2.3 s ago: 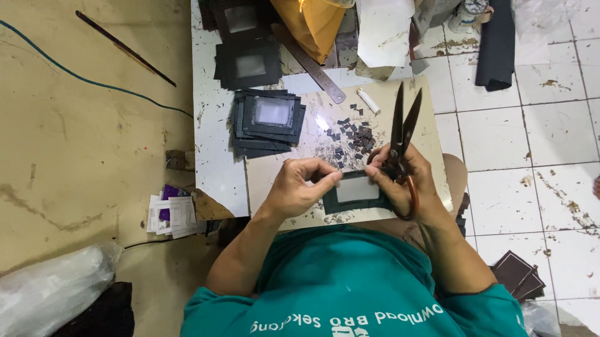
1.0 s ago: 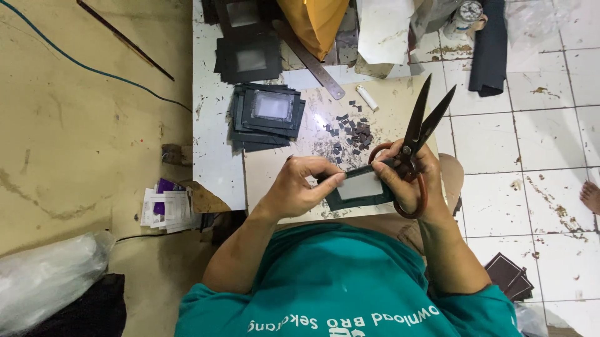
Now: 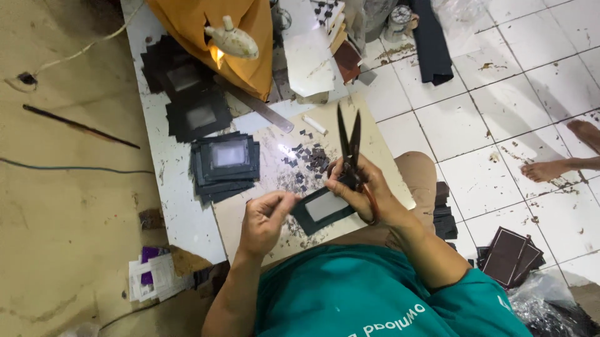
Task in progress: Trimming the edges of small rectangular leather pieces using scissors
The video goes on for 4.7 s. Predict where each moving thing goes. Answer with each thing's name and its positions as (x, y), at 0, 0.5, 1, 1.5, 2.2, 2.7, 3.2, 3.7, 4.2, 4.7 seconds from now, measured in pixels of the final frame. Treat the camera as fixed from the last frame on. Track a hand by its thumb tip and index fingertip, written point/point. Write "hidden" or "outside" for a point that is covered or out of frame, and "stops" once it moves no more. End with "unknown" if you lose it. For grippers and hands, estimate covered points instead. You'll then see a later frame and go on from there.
large scissors with red-brown handles: (351, 168) (356, 161) (342, 170) (338, 171) (353, 148) (314, 222) (313, 226) (311, 223) (335, 196) (322, 167)
black leather frame with clear window: (324, 207) (324, 206) (313, 213) (311, 214) (314, 197) (299, 185) (306, 180) (301, 176) (295, 196) (298, 228)
left hand: (294, 196)/(301, 208) (295, 197)/(301, 202) (303, 195)/(307, 198) (303, 197)/(306, 199) (281, 196)/(282, 185) (267, 184)/(266, 175) (271, 187)/(271, 176) (270, 184)/(270, 175) (262, 183)/(263, 169) (293, 214)/(293, 197)
right hand: (324, 183)/(332, 175) (326, 178)/(339, 166) (314, 190)/(324, 178) (313, 189)/(321, 178) (323, 163)/(337, 151) (322, 225)/(308, 238) (318, 222)/(305, 241) (316, 221)/(304, 241) (325, 210)/(322, 212) (304, 189)/(309, 175)

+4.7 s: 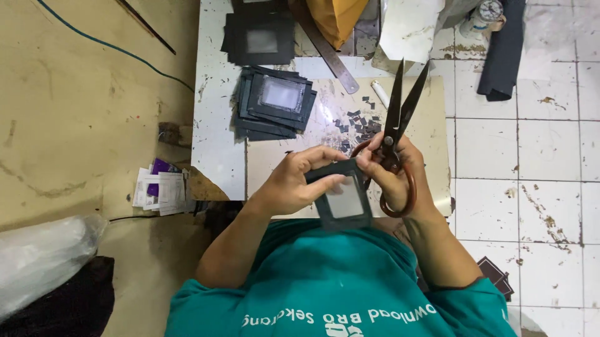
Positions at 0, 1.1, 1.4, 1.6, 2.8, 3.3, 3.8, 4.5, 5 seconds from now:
large scissors with red-brown handles: (389, 143) (375, 204) (377, 199) (404, 174) (411, 157) (420, 171) (413, 173) (410, 173) (429, 170)
black leather frame with clear window: (342, 197) (340, 193) (342, 190) (357, 169) (364, 177) (360, 174) stops
left hand: (345, 181)/(351, 164) (341, 171)/(348, 152) (344, 169)/(349, 152) (340, 148)/(336, 139) (334, 170)/(336, 170) (351, 156)/(355, 148) (353, 160)/(355, 151) (354, 161)/(357, 158) (347, 154)/(349, 148)
right hand: (360, 159)/(370, 146) (361, 204)/(357, 206) (365, 203)/(360, 203) (377, 173)/(377, 182) (381, 163)/(390, 157) (400, 183)/(412, 166) (407, 175)/(425, 167) (415, 174)/(418, 166) (406, 173)/(424, 165)

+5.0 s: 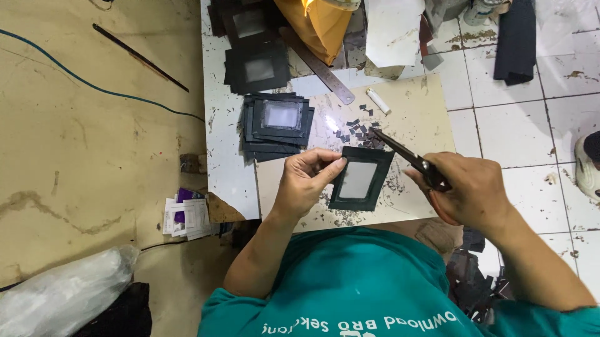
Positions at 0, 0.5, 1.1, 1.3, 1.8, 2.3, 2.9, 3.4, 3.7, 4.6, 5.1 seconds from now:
large scissors with red-brown handles: (428, 170) (367, 165) (395, 160) (382, 186) (374, 207) (376, 207) (404, 173) (421, 165) (482, 155) (494, 162) (506, 163)
black leather frame with clear window: (360, 179) (355, 167) (346, 199) (340, 199) (341, 200) (342, 200) (331, 164) (258, 66) stops
pile of small leather scraps: (364, 135) (364, 135) (364, 135) (364, 135) (364, 135) (364, 135) (364, 135) (364, 135) (364, 135) (379, 164) (376, 162)
left hand: (344, 165)/(345, 158) (358, 177)/(358, 168) (344, 179)/(356, 164) (334, 178)/(344, 153) (336, 179)/(345, 152) (337, 178)/(348, 151) (315, 145)/(318, 132) (262, 73)/(237, 57) (356, 205)/(326, 167) (406, 191)/(412, 157) (404, 180)/(402, 167)
right hand: (406, 176)/(423, 166) (360, 174)/(361, 161) (364, 157)/(372, 156) (365, 192)/(366, 192) (358, 207)/(357, 214) (363, 209)/(362, 215) (389, 175)/(387, 184) (407, 168)/(402, 175) (469, 149)/(455, 156) (486, 158)/(467, 159) (501, 159)/(481, 157)

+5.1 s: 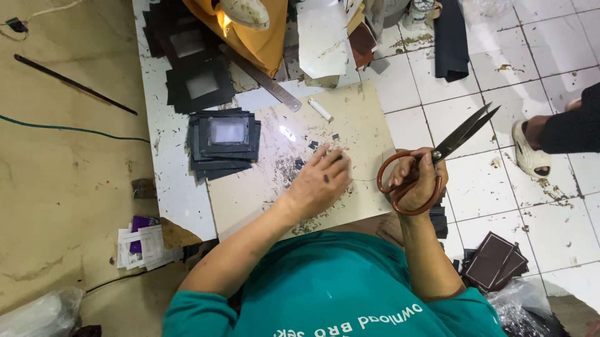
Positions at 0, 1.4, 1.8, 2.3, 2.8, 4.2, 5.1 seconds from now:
large scissors with red-brown handles: (436, 156) (394, 164) (325, 179) (336, 167) (362, 155) (338, 166) (337, 170)
black leather frame with clear window: (227, 131) (227, 131) (227, 131) (227, 131) (231, 130) (294, 204) (298, 213)
pile of small leather scraps: (323, 168) (321, 172) (316, 171) (306, 170) (301, 168) stops
left hand: (353, 183)/(350, 170) (344, 188)/(338, 155) (321, 186)/(324, 159) (318, 191)/(329, 168) (227, 131)/(216, 110) (280, 193)/(284, 198) (299, 185)/(302, 191)
right hand: (431, 154)/(415, 153) (371, 164)/(372, 164) (320, 190)/(318, 173) (325, 172)/(326, 168) (342, 157)/(342, 158) (311, 174)/(315, 175) (313, 175)/(314, 175)

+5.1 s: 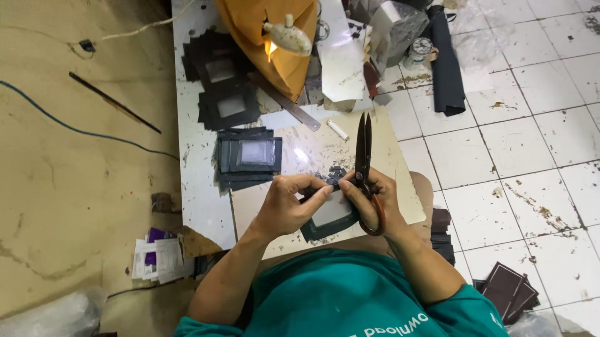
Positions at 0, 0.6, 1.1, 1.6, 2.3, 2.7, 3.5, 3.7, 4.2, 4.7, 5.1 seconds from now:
large scissors with red-brown handles: (361, 178) (369, 165) (371, 153) (360, 149) (343, 146) (343, 148) (368, 166) stops
black leather frame with clear window: (330, 212) (328, 197) (316, 185) (296, 177) (294, 161) (302, 167) (329, 195) (327, 196) (325, 200) (331, 197) (330, 195)
left hand: (330, 188)/(332, 194) (323, 175)/(324, 182) (302, 164)/(306, 174) (278, 148)/(292, 161) (291, 153)/(293, 159) (295, 156)/(295, 163) (318, 179)/(317, 185) (318, 182)/(317, 188) (310, 184)/(312, 190) (300, 180)/(307, 189) (307, 184)/(310, 189)
right hand: (339, 182)/(339, 182) (341, 166)/(343, 168) (350, 155)/(353, 158) (338, 149)/(342, 153) (323, 151)/(328, 153) (324, 152)/(327, 154) (348, 170)/(350, 168) (340, 174)/(343, 174) (340, 176)/(343, 175) (349, 173)/(353, 173) (344, 174)/(348, 173)

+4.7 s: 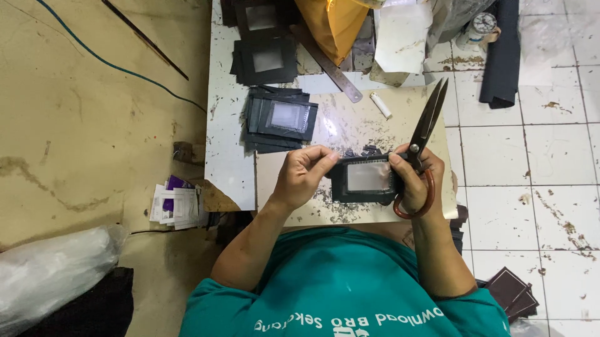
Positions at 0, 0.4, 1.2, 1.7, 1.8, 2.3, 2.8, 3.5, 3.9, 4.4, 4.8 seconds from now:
large scissors with red-brown handles: (413, 151) (412, 150) (401, 155) (405, 157) (410, 156) (423, 146) (416, 180) (366, 202) stops
black leather frame with clear window: (367, 178) (367, 177) (362, 183) (366, 184) (369, 183) (378, 176) (372, 160) (378, 159) (379, 158) (377, 156) (372, 158)
left hand: (334, 154)/(339, 165) (341, 160)/(343, 165) (363, 162)/(364, 168) (367, 165)/(367, 169) (365, 163)/(366, 168) (345, 166)/(349, 155) (342, 152)/(343, 143) stops
right hand: (387, 155)/(391, 155) (382, 155)/(386, 155) (378, 159)/(381, 158) (383, 159)/(384, 159) (385, 157)/(386, 156) (402, 147)/(403, 150) (420, 187)/(389, 193) (377, 204)/(351, 215) (376, 201)/(350, 213) (375, 200)/(350, 213) (371, 200)/(353, 219)

